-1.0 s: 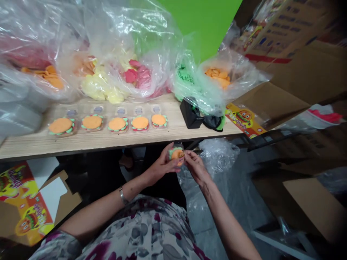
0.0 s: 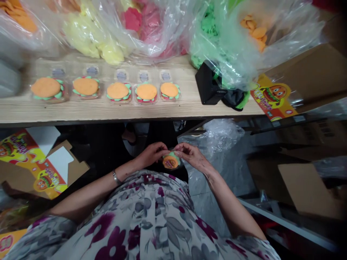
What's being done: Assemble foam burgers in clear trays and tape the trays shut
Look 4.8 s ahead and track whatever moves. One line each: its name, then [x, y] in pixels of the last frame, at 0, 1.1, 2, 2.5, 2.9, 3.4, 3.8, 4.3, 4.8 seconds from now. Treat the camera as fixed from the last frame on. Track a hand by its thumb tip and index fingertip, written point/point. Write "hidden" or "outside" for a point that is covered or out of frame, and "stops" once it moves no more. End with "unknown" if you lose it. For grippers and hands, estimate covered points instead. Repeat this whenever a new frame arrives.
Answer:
foam burger in clear tray: [171, 161] [173, 167] [167, 166] [170, 166] [174, 168] [172, 162] [175, 170] [173, 163] [176, 170]
left hand: [170, 152]/[167, 153] [170, 160]/[166, 161] [169, 158]/[164, 156] [171, 158]/[166, 157] [170, 165]/[164, 164] [172, 156]/[166, 155] [174, 162]/[168, 165] [178, 153]/[170, 155] [173, 163]/[166, 166]
right hand: [175, 153]/[175, 151] [177, 159]/[179, 161] [176, 158]/[176, 160] [171, 157]/[172, 157] [178, 159]/[178, 159] [178, 150]/[178, 152] [184, 161]/[184, 163] [180, 155]/[180, 156] [179, 159]/[180, 161]

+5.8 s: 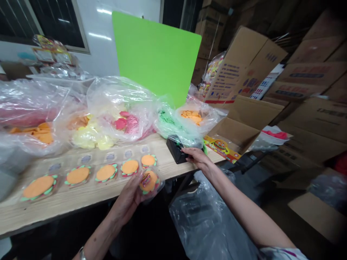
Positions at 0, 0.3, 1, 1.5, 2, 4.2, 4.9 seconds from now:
foam burger in clear tray: [149, 182] [151, 179] [163, 169] [164, 171] [167, 178] hidden hidden
left hand: [144, 173]/[149, 171] [147, 171]/[150, 169] [160, 161]/[162, 162] [161, 164]/[162, 165] [163, 168]/[170, 171] [182, 188]/[180, 188] [146, 186]/[155, 189]
right hand: [181, 149]/[182, 150] [185, 152]/[186, 153] [172, 178]/[173, 184] [171, 180]/[173, 190] [171, 186]/[181, 179] [219, 134]/[224, 135] [159, 162]/[161, 156]

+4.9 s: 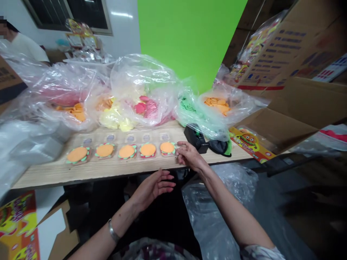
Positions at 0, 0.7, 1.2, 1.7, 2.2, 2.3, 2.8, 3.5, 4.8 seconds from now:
foam burger in clear tray: [168, 148] [176, 178] [177, 178] [179, 180] [180, 181] [181, 180] [177, 177] [181, 179] [181, 179]
left hand: [163, 170]/[171, 174] [165, 168]/[181, 172] [167, 169]/[180, 170] [169, 168]/[186, 175] [171, 168]/[186, 175] [171, 168]/[187, 175] [169, 166]/[184, 170] [170, 166]/[187, 174] [170, 166]/[187, 174]
right hand: [177, 150]/[179, 144] [189, 172]/[192, 170] [188, 175]/[185, 174] [192, 158]/[192, 147] [188, 183]/[192, 162] [186, 187]/[197, 156] [188, 190]/[183, 185] [198, 165]/[200, 151] [192, 199]/[187, 186]

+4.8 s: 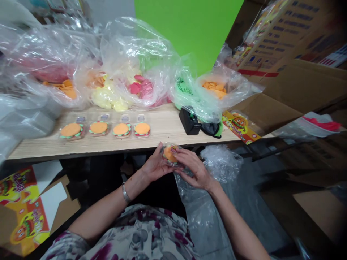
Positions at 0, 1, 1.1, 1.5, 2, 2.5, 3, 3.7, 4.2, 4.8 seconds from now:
foam burger in clear tray: [171, 154] [168, 189] [167, 194] [169, 196] [170, 198] [168, 195] [171, 198] [166, 193] [167, 201] [167, 205]
left hand: [162, 143]/[178, 150] [164, 181]/[161, 182] [164, 183]/[161, 186] [168, 186]/[165, 186] [171, 185]/[168, 187] [164, 188]/[161, 190] [166, 188]/[162, 190] [162, 185]/[160, 186] [163, 192]/[162, 193] [164, 198]/[163, 200]
right hand: [180, 170]/[176, 157] [171, 179]/[173, 180] [171, 182]/[173, 183] [171, 186]/[173, 188] [175, 188]/[177, 190] [173, 185]/[173, 186] [178, 187]/[179, 189] [169, 185]/[170, 185] [167, 193]/[167, 194] [165, 197]/[165, 199]

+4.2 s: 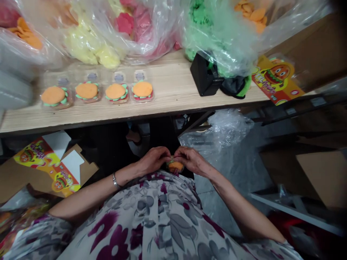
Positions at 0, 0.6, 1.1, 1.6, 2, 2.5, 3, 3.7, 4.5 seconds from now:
foam burger in clear tray: [175, 165] [175, 169] [172, 153] [162, 124] [165, 123] [174, 104] [178, 108] [174, 112] [187, 119]
left hand: [171, 158]/[170, 159] [172, 163]/[171, 165] [174, 155]/[174, 141] [160, 114]/[165, 116] [160, 112]/[166, 114] [169, 93]/[175, 97] [177, 96]/[178, 100] [171, 99]/[179, 104] [191, 107]/[187, 105]
right hand: [175, 158]/[175, 159] [173, 162]/[173, 165] [177, 143]/[178, 144] unknown

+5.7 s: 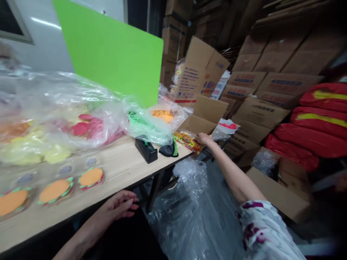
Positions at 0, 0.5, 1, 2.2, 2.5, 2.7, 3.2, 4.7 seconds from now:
foam burger in clear tray: [91, 178] [91, 178] [106, 194] [122, 212] [121, 207] [121, 206] [123, 205] [139, 257]
left hand: [133, 197]/[137, 197] [100, 225]/[106, 219] [83, 206]/[110, 200] [105, 200]/[129, 198] [108, 197]/[126, 197] [109, 196]/[126, 195] [111, 195]/[127, 193] [133, 244]/[131, 248]
right hand: [196, 139]/[198, 137] [108, 174]/[111, 168] [110, 197]/[118, 181] [133, 177]/[138, 165] [130, 187]/[130, 170] [132, 198]/[129, 178] [134, 200]/[133, 177] [142, 238]/[147, 235]

